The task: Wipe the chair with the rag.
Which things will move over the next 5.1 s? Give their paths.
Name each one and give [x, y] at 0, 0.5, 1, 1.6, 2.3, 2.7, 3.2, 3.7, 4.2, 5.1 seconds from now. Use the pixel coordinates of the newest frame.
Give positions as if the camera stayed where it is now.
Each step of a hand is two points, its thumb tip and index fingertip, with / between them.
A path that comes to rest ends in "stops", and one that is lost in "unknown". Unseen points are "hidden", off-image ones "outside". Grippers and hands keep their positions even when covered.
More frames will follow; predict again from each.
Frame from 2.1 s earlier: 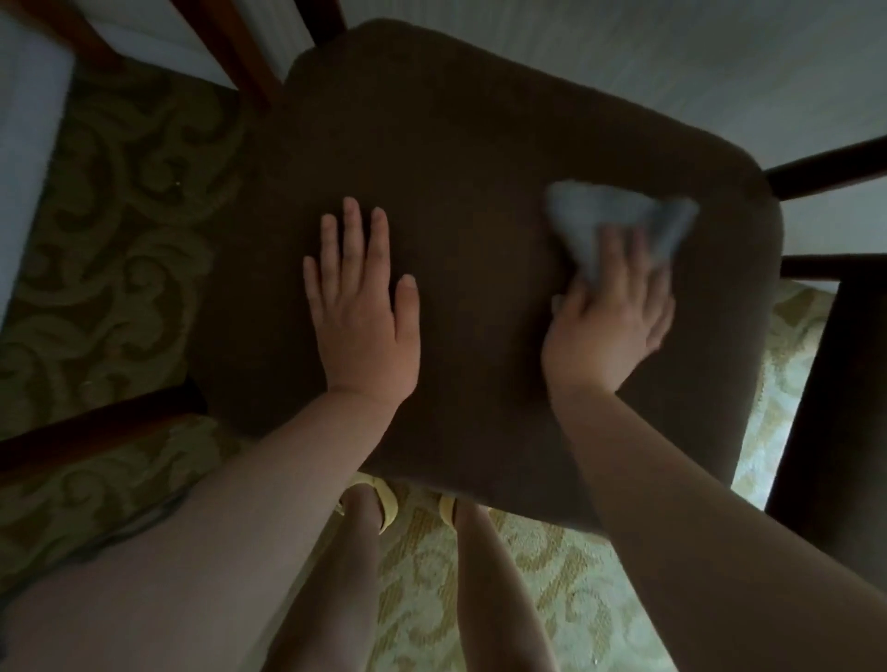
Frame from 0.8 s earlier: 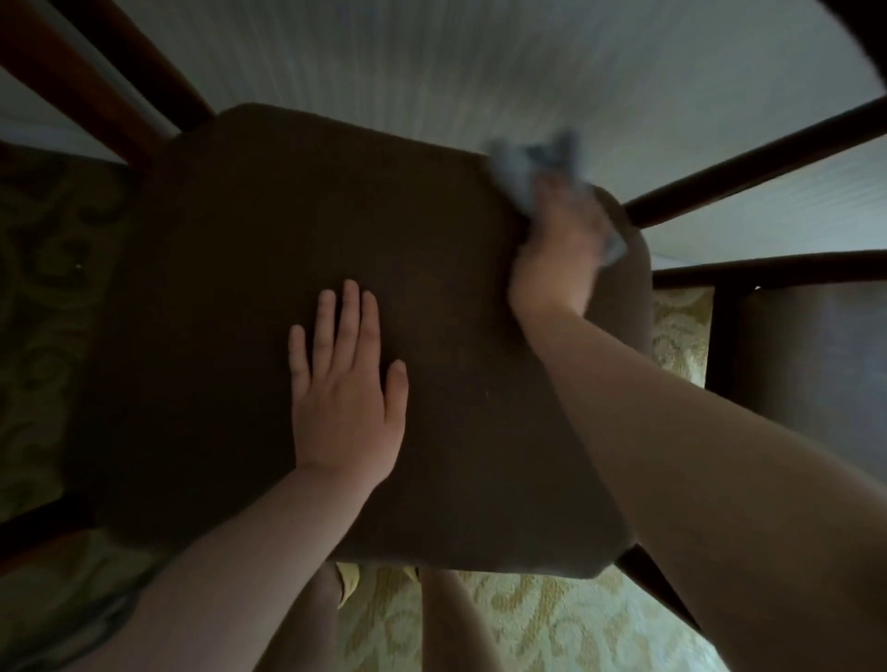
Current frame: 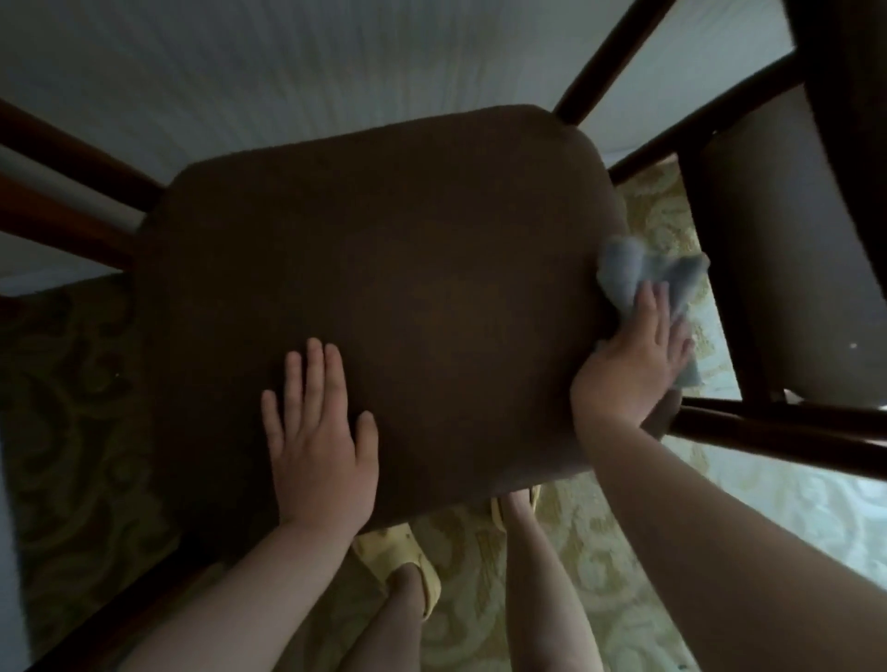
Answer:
gray rag: [651, 288] [440, 379] [538, 341] [220, 445] [286, 409] hidden outside outside outside outside
left hand: [364, 406]/[325, 343] [439, 411]/[411, 344] [354, 420]/[316, 359] [175, 476]/[114, 470] [217, 462]/[148, 455] outside outside outside outside outside
right hand: [618, 351]/[647, 290] [458, 430]/[435, 379] [508, 387]/[523, 339] [255, 507]/[196, 480] [332, 437]/[286, 424] unknown

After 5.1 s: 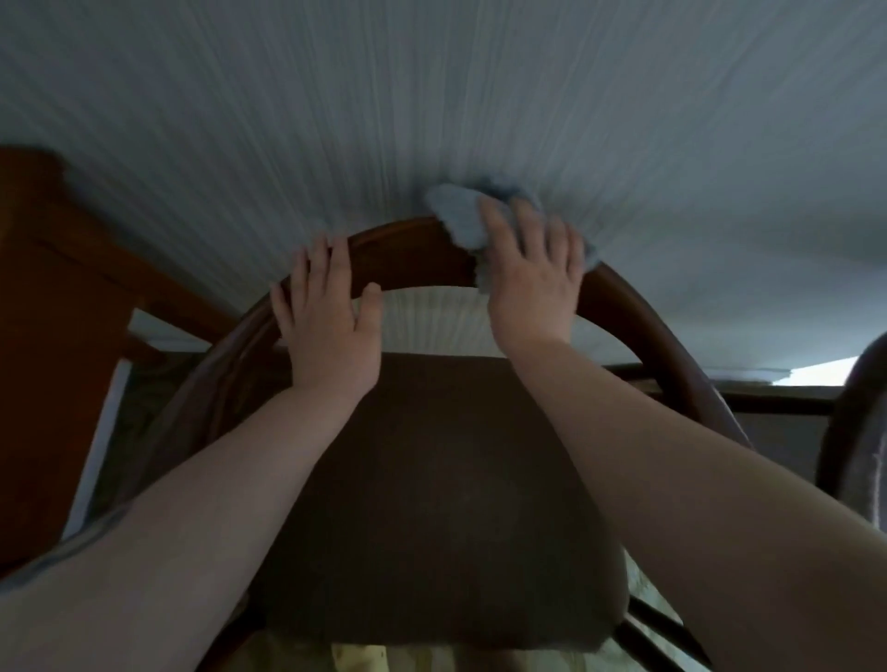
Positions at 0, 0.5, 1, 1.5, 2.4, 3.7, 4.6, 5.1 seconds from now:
gray rag: [499, 222] [725, 380] [782, 576] outside hidden hidden hidden hidden
left hand: [366, 277]/[331, 225] [618, 297]/[614, 247] [787, 565]/[776, 503] outside unknown
right hand: [501, 261]/[497, 205] [694, 392]/[713, 377] [700, 609]/[759, 571] outside unknown

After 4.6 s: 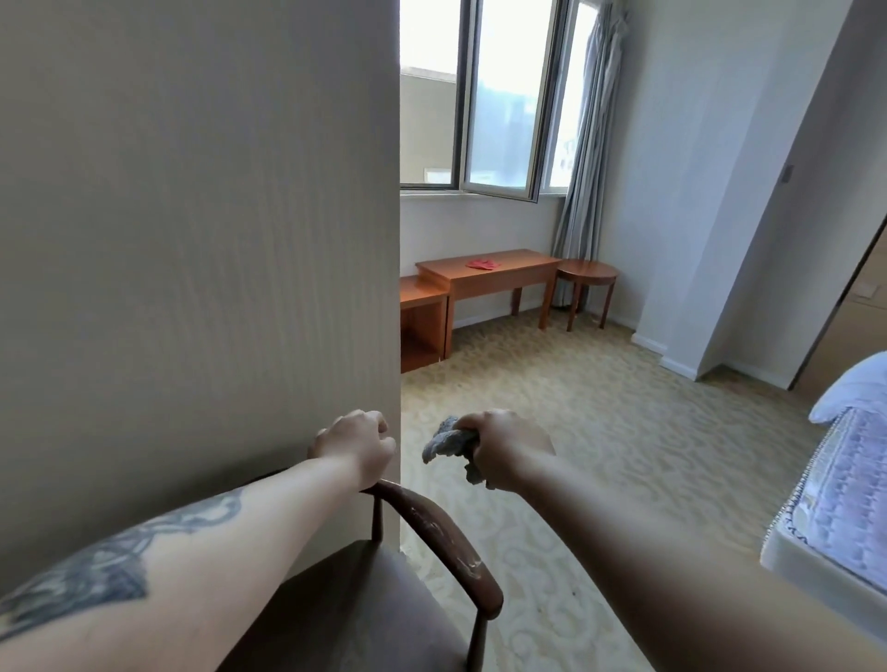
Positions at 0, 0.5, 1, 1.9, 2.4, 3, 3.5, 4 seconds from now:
gray rag: [453, 443] [503, 416] [477, 411] [442, 346] [442, 365] [420, 502] [460, 572] [445, 599]
left hand: [385, 431]/[387, 424] [421, 425]/[416, 418] [411, 442]/[401, 440] [387, 396]/[373, 398] [423, 418]/[409, 422] [438, 583]/[422, 590] [469, 613]/[460, 629] [467, 596]/[455, 633]
right hand: [476, 460]/[452, 436] [528, 427]/[504, 420] [498, 418]/[471, 410] [459, 350]/[443, 347] [455, 362]/[436, 366] [424, 486]/[406, 501] [479, 550]/[477, 572] [464, 594]/[454, 606]

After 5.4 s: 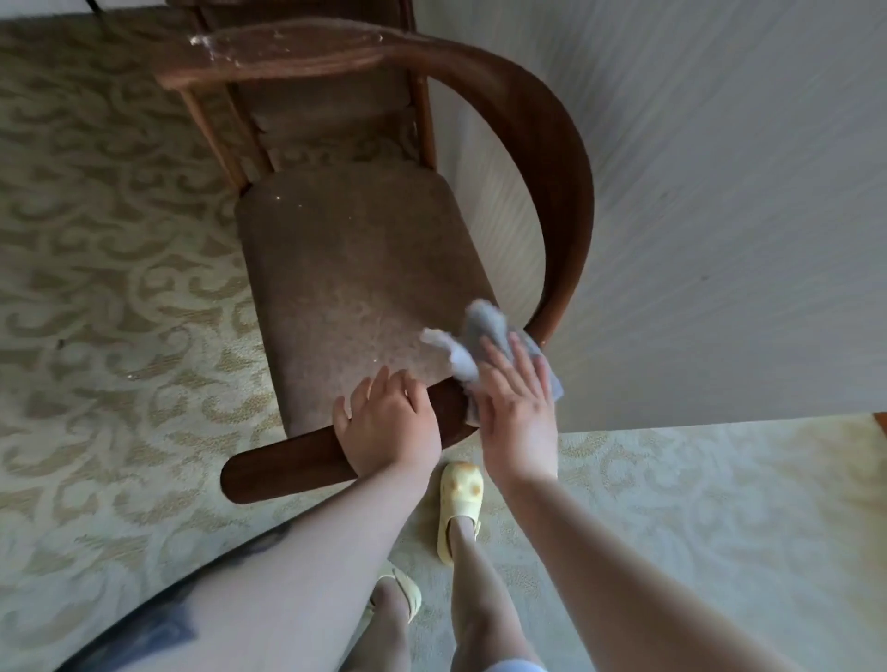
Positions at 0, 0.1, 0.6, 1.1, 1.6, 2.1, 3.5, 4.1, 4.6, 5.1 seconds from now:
gray rag: [495, 353] [497, 367] [481, 359] [501, 340] [330, 411] [404, 389] [500, 332] [385, 421] [341, 430] outside
left hand: [404, 375]/[405, 371] [403, 381]/[403, 383] [400, 387]/[396, 393] [396, 387]/[400, 394] [254, 440]/[262, 425] [313, 405]/[322, 402] [454, 378]/[451, 398] [304, 447]/[320, 441] [266, 432]/[288, 391] outside
right hand: [484, 386]/[472, 366] [470, 406]/[461, 386] [463, 377]/[454, 362] [492, 383]/[477, 363] [325, 462]/[304, 428] [389, 435]/[388, 405] [480, 366]/[470, 346] [345, 458]/[360, 422] [315, 448]/[316, 426] outside

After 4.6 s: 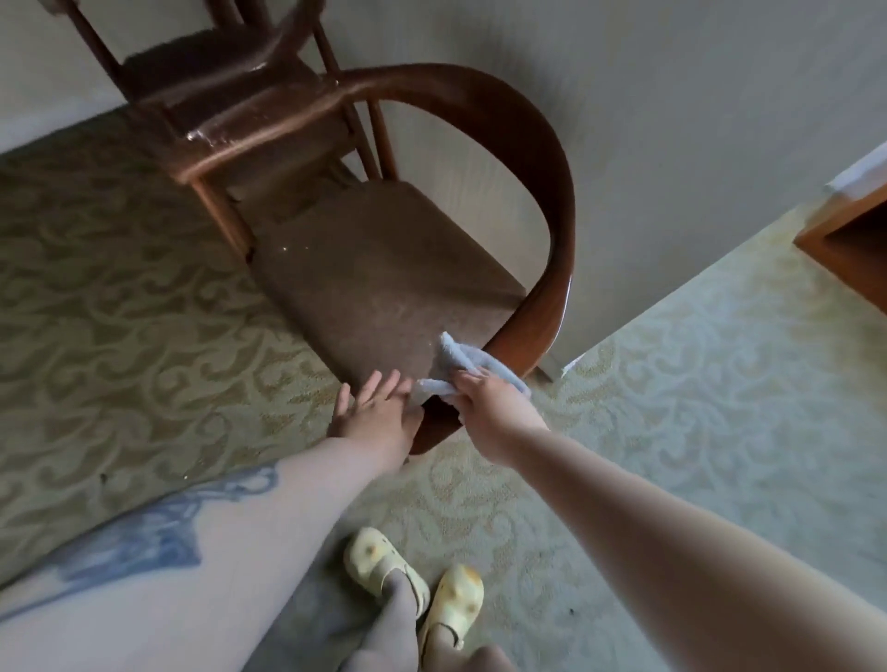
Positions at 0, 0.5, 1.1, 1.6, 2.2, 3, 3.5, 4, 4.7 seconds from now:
gray rag: [470, 370] [219, 232] [94, 23] [193, 96] [215, 130] [184, 140] [266, 98] [256, 105] [313, 81]
left hand: [415, 396]/[406, 369] [144, 276]/[144, 234] outside [120, 127]/[131, 107] [195, 194]/[197, 185] [192, 181]/[184, 164] [204, 133]/[198, 136] [226, 132]/[225, 133] [278, 98]/[277, 86]
right hand: [460, 387]/[446, 379] [218, 212]/[220, 204] [119, 33]/outside [210, 97]/[203, 68] [198, 151]/[202, 127] [173, 158]/[159, 144] [255, 127]/[246, 100] [240, 140]/[227, 105] [286, 102]/[282, 91]

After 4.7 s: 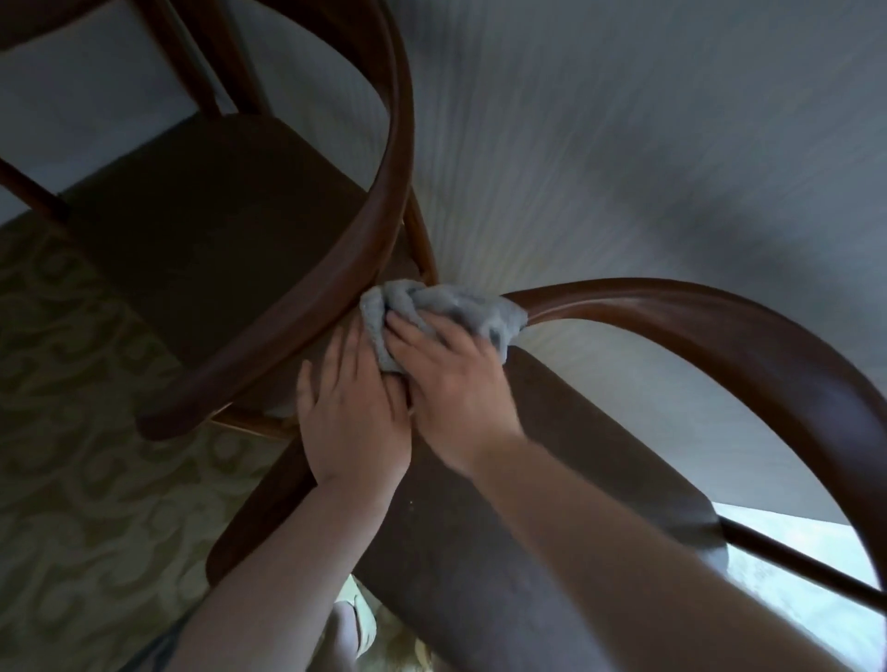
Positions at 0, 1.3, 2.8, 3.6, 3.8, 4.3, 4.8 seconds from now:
gray rag: [441, 319] [641, 286] outside [741, 325] [761, 321] [651, 266] [883, 387]
left hand: [387, 363]/[367, 319] [507, 303]/[502, 267] [703, 313]/[729, 275] [592, 310]/[590, 269] [577, 312]/[563, 277] [545, 320]/[524, 300] [726, 330]/[771, 300]
right hand: [405, 373]/[383, 335] [581, 257]/[579, 280] [862, 411]/[886, 392] [686, 342]/[735, 295] [704, 313]/[741, 290] [565, 238]/[572, 270] outside/[851, 370]

